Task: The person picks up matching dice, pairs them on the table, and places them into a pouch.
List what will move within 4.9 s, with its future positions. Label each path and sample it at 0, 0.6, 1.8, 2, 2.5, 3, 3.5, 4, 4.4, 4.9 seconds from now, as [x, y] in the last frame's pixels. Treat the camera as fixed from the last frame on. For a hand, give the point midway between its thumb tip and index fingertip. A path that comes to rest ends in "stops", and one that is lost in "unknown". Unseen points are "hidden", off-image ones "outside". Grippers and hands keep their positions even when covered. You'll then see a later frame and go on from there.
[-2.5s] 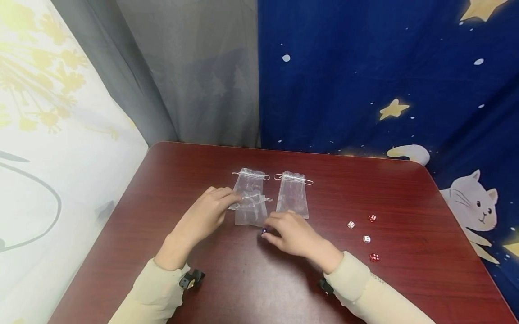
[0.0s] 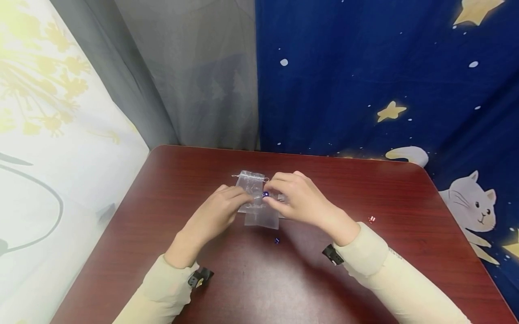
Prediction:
sheer white drawstring pouch: [262, 213] [262, 212] [255, 209] [254, 209] stops
blue die: [266, 193] hidden [257, 221] [255, 223] stops
left hand: [243, 201] [243, 200] [237, 201] [236, 201] [234, 201] stops
right hand: [260, 197] [258, 196] [276, 204] [275, 208] [276, 216] [275, 225] [274, 232] [272, 236] [271, 238] [271, 242]

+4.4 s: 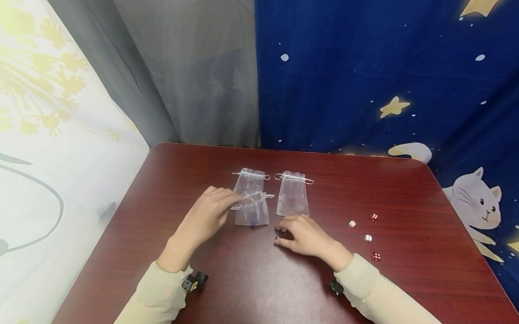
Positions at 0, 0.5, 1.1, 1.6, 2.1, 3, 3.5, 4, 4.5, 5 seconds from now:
sheer white drawstring pouch: [252, 209] [251, 209] [251, 209] [252, 209] [252, 211] [257, 212] stops
blue die: [277, 238] [277, 236] [277, 233] [283, 219] [285, 206] [280, 195] [275, 194] [273, 197] hidden hidden
left hand: [232, 201] [232, 201] [231, 201] [232, 202] [232, 202] [237, 202] [244, 203] [249, 203] [248, 204] [244, 203]
right hand: [272, 237] [272, 240] [272, 235] [276, 221] [278, 209] [274, 199] [268, 198] [266, 201] [268, 201] [273, 198]

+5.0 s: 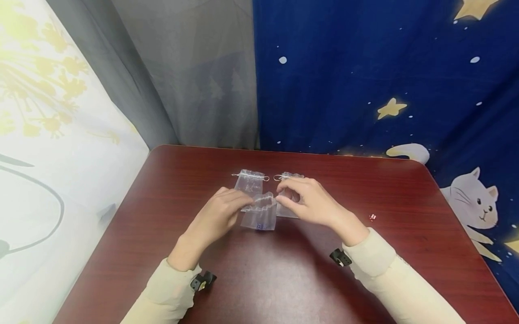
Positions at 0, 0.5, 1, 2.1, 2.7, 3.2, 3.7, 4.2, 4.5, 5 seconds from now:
sheer white drawstring pouch: [259, 213] [262, 213] [257, 210] [237, 201] [205, 200] [191, 199] [197, 193] [195, 199] stops
left hand: [243, 203] [244, 203] [237, 197] [190, 183] [162, 180] [151, 178] [161, 171] [166, 177] [186, 185] [218, 202]
right hand: [272, 199] [275, 208] [281, 208] [269, 202] [237, 202] [220, 202] [220, 190] [232, 192] [244, 194] [259, 195]

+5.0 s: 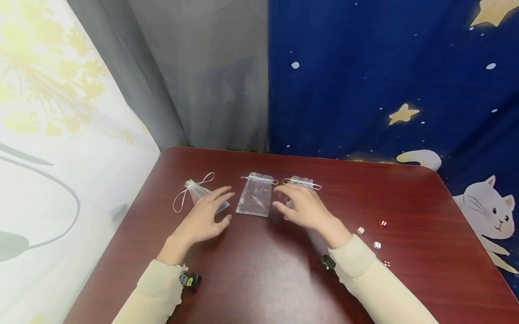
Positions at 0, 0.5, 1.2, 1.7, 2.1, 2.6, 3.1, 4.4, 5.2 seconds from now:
white die: [361, 230] [361, 230] [361, 230] [361, 230] [361, 230] [361, 230] [362, 228] [348, 219] [321, 217]
left hand: [228, 205] [236, 208] [245, 218] stops
right hand: [269, 198] [280, 200] [297, 204] [315, 205] [338, 203] [359, 211] [354, 226] [341, 220] [312, 217]

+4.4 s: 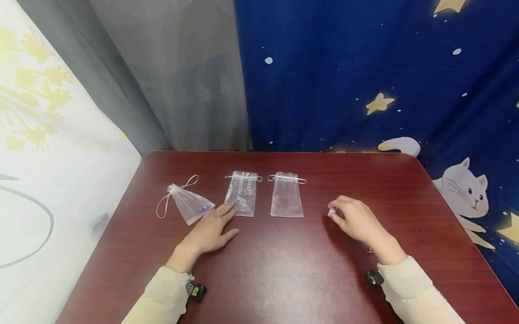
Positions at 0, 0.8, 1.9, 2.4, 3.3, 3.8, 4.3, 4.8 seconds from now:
white die: [332, 212] [304, 211] [273, 216] [262, 221] [257, 233] stops
right hand: [325, 213] [296, 212] [265, 217] [253, 224] [249, 238] [260, 222] [270, 214] [280, 211]

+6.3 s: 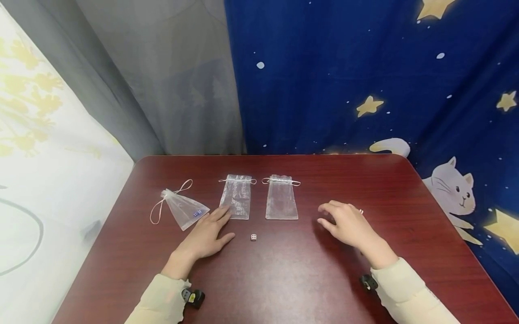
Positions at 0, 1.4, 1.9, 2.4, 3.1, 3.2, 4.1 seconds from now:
white die: [355, 233] [355, 233] [357, 231] [358, 232] [351, 219] [349, 217] [322, 214]
right hand: [315, 217] [344, 230] [346, 233] [349, 235] [343, 220] [340, 219] [314, 216]

